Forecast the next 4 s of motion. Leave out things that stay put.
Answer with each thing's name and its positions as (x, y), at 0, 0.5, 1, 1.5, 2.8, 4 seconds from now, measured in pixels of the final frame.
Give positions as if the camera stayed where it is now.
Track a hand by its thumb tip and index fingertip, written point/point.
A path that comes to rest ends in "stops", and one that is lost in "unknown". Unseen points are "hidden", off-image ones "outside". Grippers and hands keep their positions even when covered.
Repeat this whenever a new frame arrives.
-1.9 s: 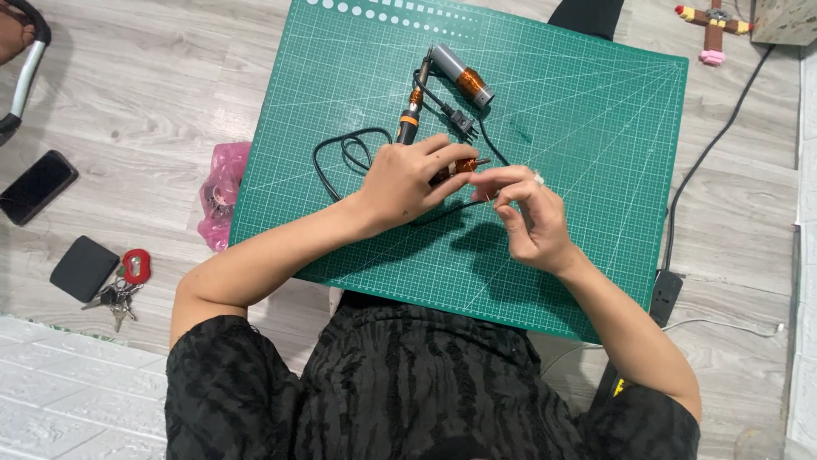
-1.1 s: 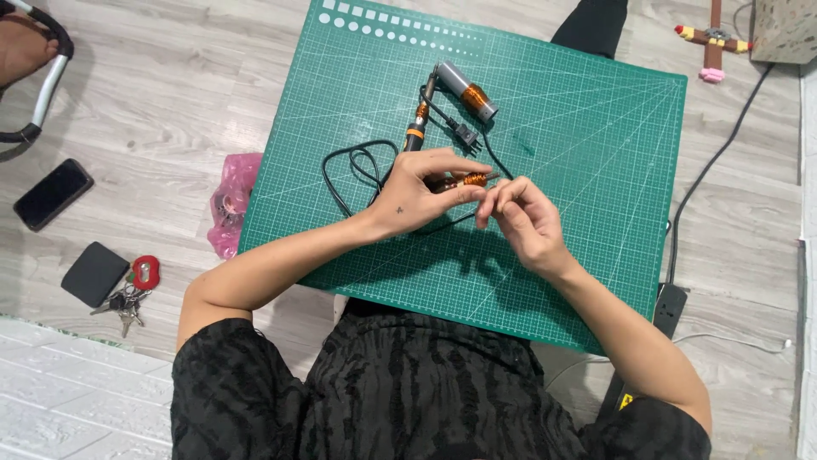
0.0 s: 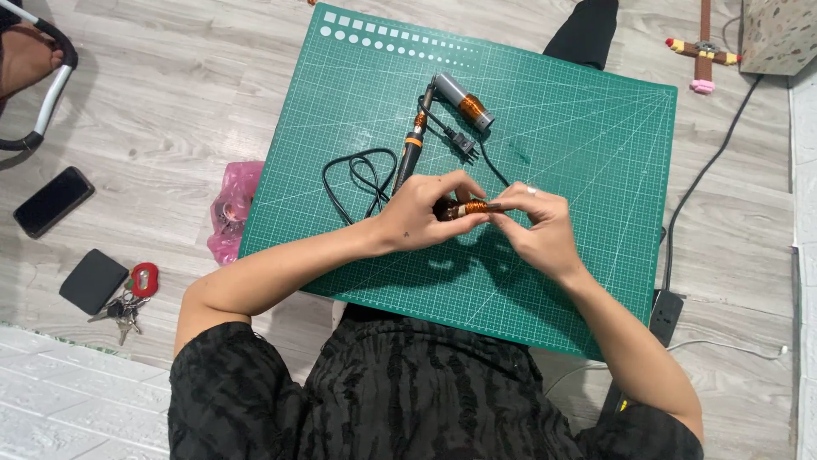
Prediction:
left hand: (482, 217)/(482, 196) (483, 223)/(480, 203) (485, 224)/(488, 204) (483, 212)/(495, 213) (488, 219)/(485, 203) (483, 222)/(482, 198)
right hand: (486, 216)/(486, 209) (486, 217)/(485, 212) (494, 214)/(501, 181) (487, 218)/(481, 196) (492, 212)/(489, 216) (487, 213)/(497, 215)

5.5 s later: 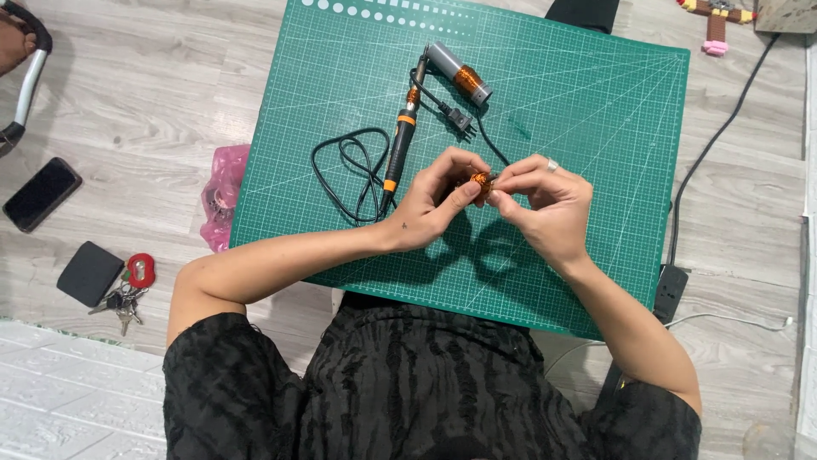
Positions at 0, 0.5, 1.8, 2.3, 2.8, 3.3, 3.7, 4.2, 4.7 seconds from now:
left hand: (477, 184)/(491, 169) (480, 188)/(490, 178) (483, 192)/(497, 170) (486, 198)/(495, 173) (485, 199)/(495, 177) (479, 182)/(497, 160) (481, 192)/(494, 164) stops
right hand: (491, 195)/(500, 188) (488, 195)/(495, 188) (486, 195)/(497, 166) (490, 200)/(480, 166) (489, 203)/(482, 167) (477, 198)/(479, 158) (479, 197)/(479, 163) (473, 199)/(477, 167) (486, 184)/(489, 184)

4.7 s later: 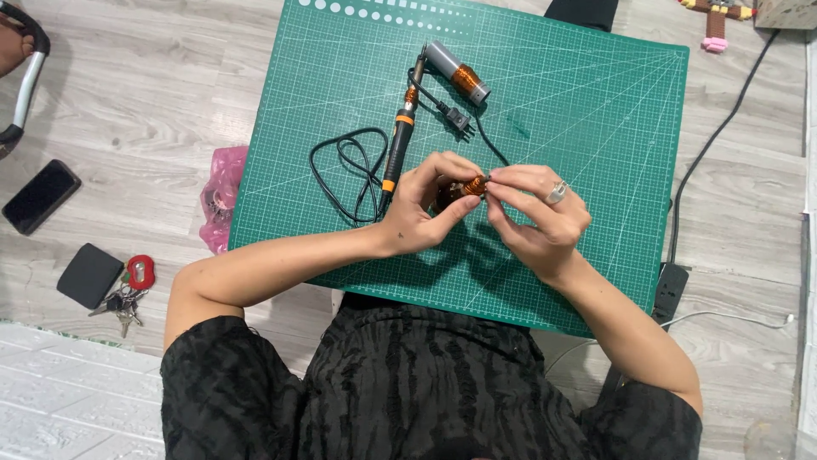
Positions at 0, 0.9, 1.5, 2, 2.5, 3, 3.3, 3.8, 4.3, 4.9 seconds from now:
small copper wire coil: (475, 187) (476, 196) (482, 194) (485, 193) (481, 191) (478, 187) (479, 189) (482, 193) (488, 200) (488, 188)
right hand: (484, 185)/(488, 185) (485, 199)/(494, 201) (492, 190)/(498, 194) (508, 186)/(507, 198) (497, 190)/(505, 196) (490, 187)/(494, 187) (493, 181)/(494, 192) (497, 189)/(499, 190) (489, 207)/(485, 168) (490, 194)/(490, 172)

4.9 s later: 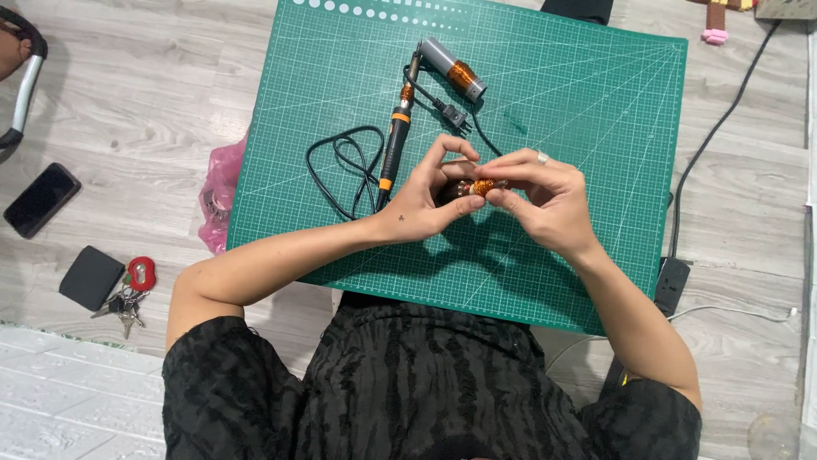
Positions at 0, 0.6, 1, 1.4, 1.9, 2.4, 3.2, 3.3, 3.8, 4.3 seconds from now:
small copper wire coil: (483, 187) (482, 188) (486, 188) (491, 166) (496, 186) (499, 183) (490, 192) (489, 194) (490, 191) (497, 184)
left hand: (479, 203)/(474, 162) (481, 203)/(477, 160) (482, 205)/(477, 153) (482, 192)/(481, 166) (463, 191)/(481, 176) (464, 183)/(483, 172) (456, 206)/(470, 179) (456, 208)/(467, 179) (454, 204)/(474, 181) (463, 186)/(480, 174)
right hand: (486, 192)/(485, 170) (489, 185)/(485, 176) (490, 187)/(488, 168) (529, 156)/(512, 160) (484, 196)/(482, 175) (486, 190)/(484, 172) (477, 194)/(475, 184) (477, 195)/(475, 186) (478, 194)/(475, 184) (484, 189)/(480, 179)

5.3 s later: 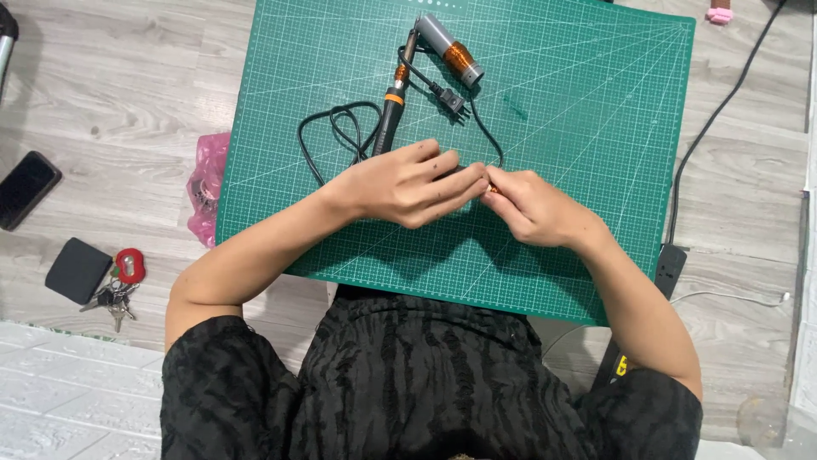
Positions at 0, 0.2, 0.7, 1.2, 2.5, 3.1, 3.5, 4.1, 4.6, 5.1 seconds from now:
small copper wire coil: (494, 188) hidden hidden hidden (491, 187) hidden hidden (529, 158) (524, 152) (527, 133)
brown-handled pointed tool: (473, 186) (473, 188) (472, 185) (465, 184) (465, 183) (453, 177) (475, 190) (443, 134) (452, 152) (451, 154)
left hand: (466, 189)/(483, 177) (469, 185)/(482, 168) (468, 180)/(482, 171) (462, 192)/(473, 170) (464, 184)/(472, 168) (459, 192)/(471, 167) (471, 177)/(485, 175) (432, 148)/(446, 120) (434, 160)/(452, 142) (434, 160)/(451, 145)
right hand: (487, 193)/(494, 206) (485, 195)/(492, 197) (486, 191)/(495, 198) (485, 193)/(495, 190) (484, 193)/(502, 193) (473, 192)/(482, 178) (490, 193)/(504, 211) (522, 161)/(520, 156) (512, 155)/(525, 139) (528, 138)/(521, 119)

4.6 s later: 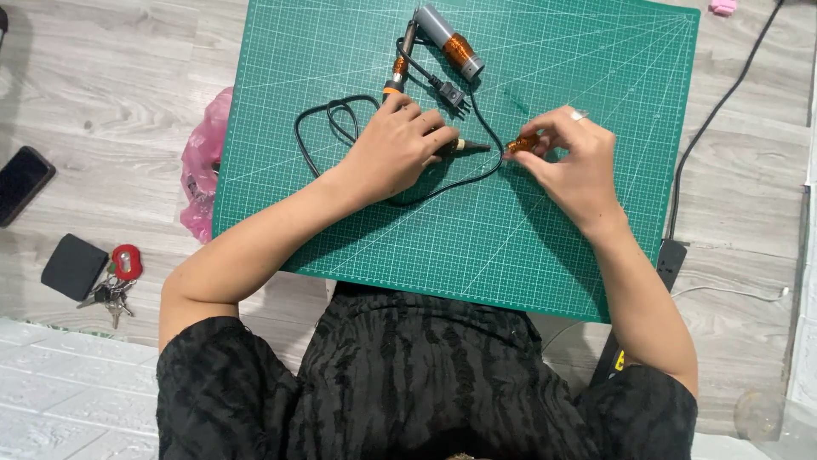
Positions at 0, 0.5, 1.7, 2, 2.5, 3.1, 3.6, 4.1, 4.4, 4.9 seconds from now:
small copper wire coil: (522, 144) (526, 125) (543, 107) (543, 106) (543, 109) (538, 110) (543, 107) (517, 132) (508, 139) (550, 107)
right hand: (511, 148)/(523, 132) (527, 130)/(519, 110) (542, 120)/(550, 88) (543, 119)/(556, 75) (542, 120)/(547, 84) (534, 116)/(537, 95) (538, 120)/(546, 88) (555, 126)/(531, 99) (507, 156)/(511, 125) (545, 113)/(553, 96)

